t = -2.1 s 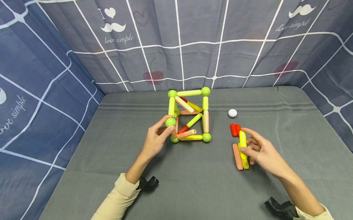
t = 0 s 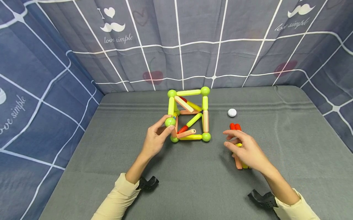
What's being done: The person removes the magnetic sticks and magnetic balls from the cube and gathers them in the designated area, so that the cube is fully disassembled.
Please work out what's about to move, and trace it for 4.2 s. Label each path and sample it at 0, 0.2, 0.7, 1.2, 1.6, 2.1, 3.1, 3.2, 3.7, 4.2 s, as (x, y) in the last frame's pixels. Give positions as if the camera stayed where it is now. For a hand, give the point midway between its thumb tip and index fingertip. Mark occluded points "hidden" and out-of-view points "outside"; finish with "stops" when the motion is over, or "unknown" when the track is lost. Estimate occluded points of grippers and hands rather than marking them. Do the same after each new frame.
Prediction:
long peach magnetic stick: (186, 133) (186, 133) (185, 133) (186, 134) (187, 134) (195, 133) (220, 147) (223, 148) (239, 150) (255, 151)
right hand: (223, 140) (209, 138) (187, 134) (189, 134) (191, 134) (198, 132) (221, 138) (222, 139) (238, 141) (252, 141)

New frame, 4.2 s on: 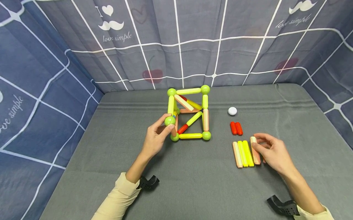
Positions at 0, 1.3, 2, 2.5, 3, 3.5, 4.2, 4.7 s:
long peach magnetic stick: (184, 102) (184, 102) (184, 102) (183, 102) (182, 102) (183, 102) (184, 109) (197, 120)
right hand: (253, 140) (252, 139) (202, 118) (183, 110) (183, 109) (183, 105) (185, 112) (196, 122)

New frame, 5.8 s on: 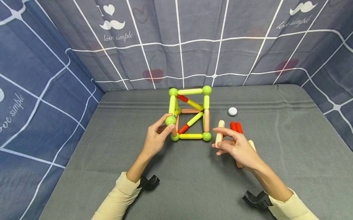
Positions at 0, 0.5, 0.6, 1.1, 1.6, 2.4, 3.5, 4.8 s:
long peach magnetic stick: (220, 133) (234, 137) (236, 138) (250, 143) (259, 147) (259, 153) hidden (256, 142)
right hand: (215, 138) (229, 141) (232, 141) (248, 138) (257, 140) (257, 144) (213, 101) (209, 101)

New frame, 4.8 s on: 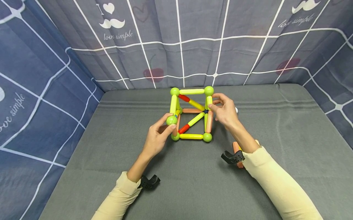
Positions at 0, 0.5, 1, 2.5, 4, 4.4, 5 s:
long peach magnetic stick: (210, 122) (210, 122) (209, 122) (209, 124) (212, 125) (212, 125) (226, 129)
right hand: (209, 100) (210, 100) (209, 100) (208, 106) (210, 124) (208, 124) (224, 124)

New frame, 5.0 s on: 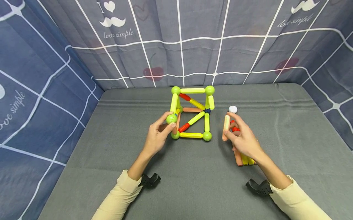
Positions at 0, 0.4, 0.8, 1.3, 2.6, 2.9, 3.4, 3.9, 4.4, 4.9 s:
long peach magnetic stick: (226, 128) (252, 135) (264, 143) (264, 150) (261, 147) stops
short lime magnetic stick: (211, 102) (211, 102) (211, 102) (211, 102) (211, 102) (211, 102) (212, 103) (223, 108) (241, 119) (245, 125)
right hand: (224, 122) (250, 130) (262, 138) (261, 144) (214, 100) (210, 100) (210, 100) (222, 105) (240, 116) (243, 123)

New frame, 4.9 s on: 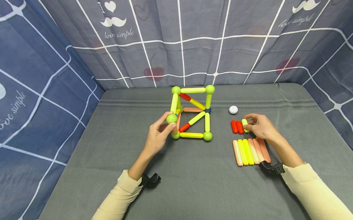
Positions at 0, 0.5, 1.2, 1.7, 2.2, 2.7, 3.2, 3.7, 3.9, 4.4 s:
magnetic stick and ball cube: (192, 114) (192, 114) (192, 114) (192, 114) (191, 120) (191, 120) (185, 123) (189, 131) stops
left hand: (173, 119) (173, 119) (174, 120) (173, 119) (183, 130) (167, 102) (165, 113) (171, 134) (175, 138) (175, 141)
right hand: (243, 123) (243, 123) (215, 135) (206, 138) (210, 138) (210, 139) (208, 126) (203, 116) (206, 116) (207, 140)

